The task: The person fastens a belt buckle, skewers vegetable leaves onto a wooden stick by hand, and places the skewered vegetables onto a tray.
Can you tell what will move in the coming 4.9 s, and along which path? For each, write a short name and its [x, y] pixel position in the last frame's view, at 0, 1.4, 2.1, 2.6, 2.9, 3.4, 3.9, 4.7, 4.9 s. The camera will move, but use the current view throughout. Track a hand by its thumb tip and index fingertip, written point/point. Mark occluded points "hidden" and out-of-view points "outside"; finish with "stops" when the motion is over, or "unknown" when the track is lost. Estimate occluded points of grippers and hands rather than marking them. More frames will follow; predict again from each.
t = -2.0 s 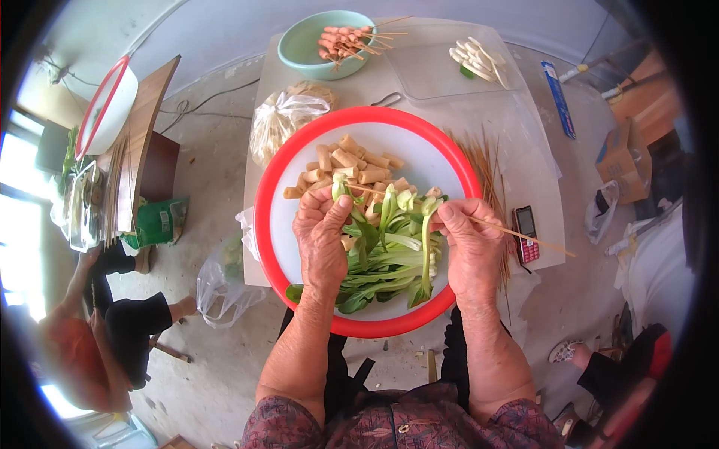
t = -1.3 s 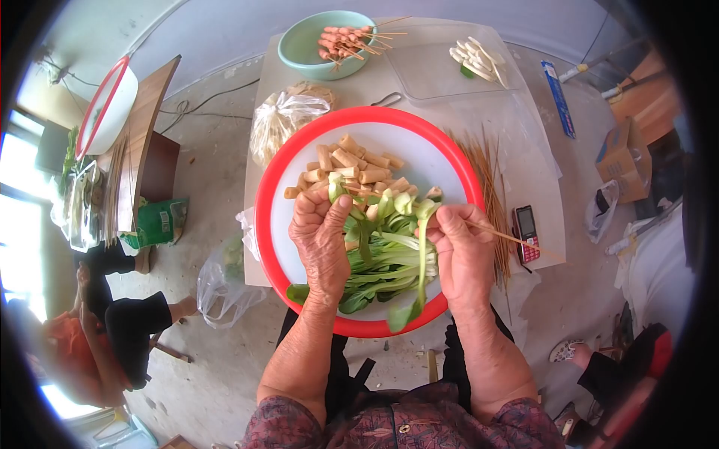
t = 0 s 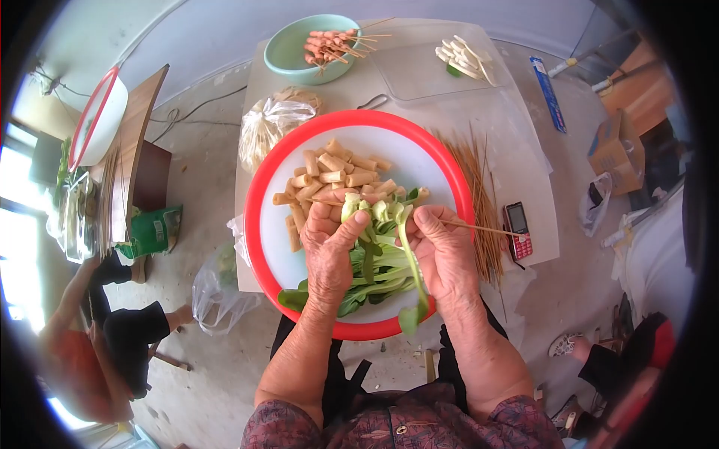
wooden skewer with bok choy leaves: [399, 216] [441, 192] [418, 206] [408, 209] [428, 196] [455, 182] [462, 179] [423, 203] [419, 203]
bok choy leaf: [357, 227] [352, 212] [349, 211] [362, 207] [389, 187] [417, 170] [424, 169] hidden hidden
pair of bok choy leaves: hidden hidden hidden hidden hidden [381, 257] [382, 248] [348, 214] [349, 215]
left hand: [365, 214]/[351, 194] [356, 200]/[360, 203] [351, 200]/[353, 199] [360, 210]/[350, 194] [368, 218]/[358, 189] [395, 256]/[394, 243] [393, 259]/[389, 251] [350, 206]/[353, 196] [353, 207]/[350, 193]
right hand: [422, 211]/[418, 213] [488, 186]/[480, 186] [436, 204]/[439, 201] [439, 203]/[435, 203] [468, 190]/[464, 191] [504, 179]/[501, 179] [510, 179]/[505, 180] [451, 199]/[452, 197] [444, 201]/[446, 199]

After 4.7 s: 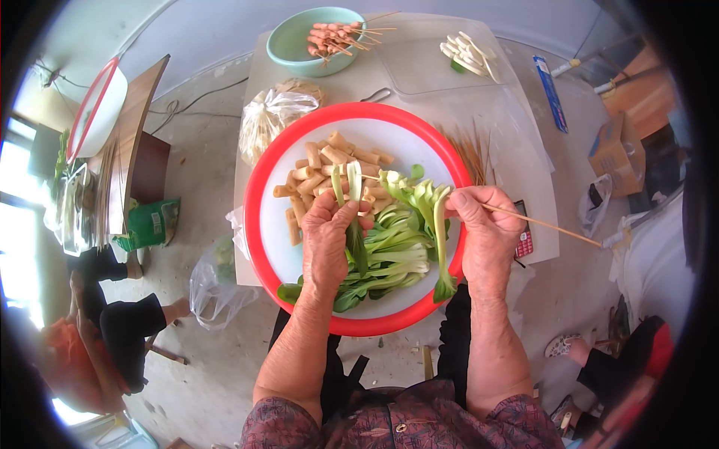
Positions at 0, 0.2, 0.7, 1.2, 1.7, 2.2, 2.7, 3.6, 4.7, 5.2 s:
wooden skewer with bok choy leaves: [429, 198] [425, 198] [417, 197] [407, 201] [402, 201] [397, 203] [345, 211] [351, 205] [369, 204] [370, 204]
pair of bok choy leaves: [352, 208] [352, 208] [364, 205] [350, 213] [358, 210] [355, 206] [312, 207] [309, 208] [327, 205] [331, 206]
left hand: [354, 200]/[356, 189] [356, 201]/[353, 186] [368, 206]/[363, 185] [337, 193]/[346, 183] [353, 200]/[361, 186] [342, 195]/[356, 175] [295, 192]/[314, 175] [317, 197]/[314, 174] [333, 195]/[334, 175] [339, 200]/[338, 178]
right hand: [458, 194]/[458, 192] [451, 196]/[452, 194] [445, 198]/[446, 196] [445, 199]/[443, 199] [444, 198]/[443, 199] [453, 194]/[447, 193] [405, 211]/[401, 204] [369, 203]/[366, 191] [388, 210]/[393, 188] [382, 212]/[390, 187]

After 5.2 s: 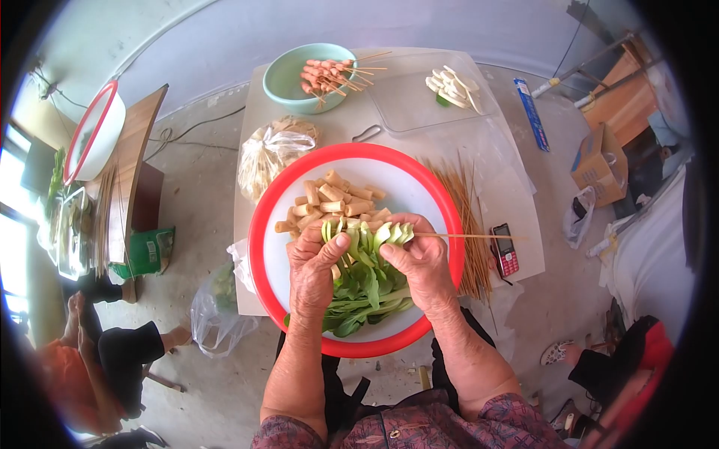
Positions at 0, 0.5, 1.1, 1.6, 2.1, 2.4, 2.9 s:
wooden skewer with bok choy leaves: [371, 240] [353, 237] [349, 246] [420, 108] [433, 69] [389, 98] [388, 100]
pair of bok choy leaves: [337, 242] [309, 238] [298, 243] [384, 84] hidden hidden hidden
left hand: [344, 237]/[341, 218] [313, 231]/[313, 213] [297, 235]/[295, 215] [285, 221]/[285, 197] [295, 220]/[298, 206] [301, 217]/[305, 204] [303, 219]/[308, 207]
right hand: [382, 246]/[388, 224] [418, 238]/[415, 199] [442, 265]/[437, 255] [501, 197]/[491, 195] [454, 100]/[451, 103] [401, 122]/[400, 124] [394, 145]/[394, 146]

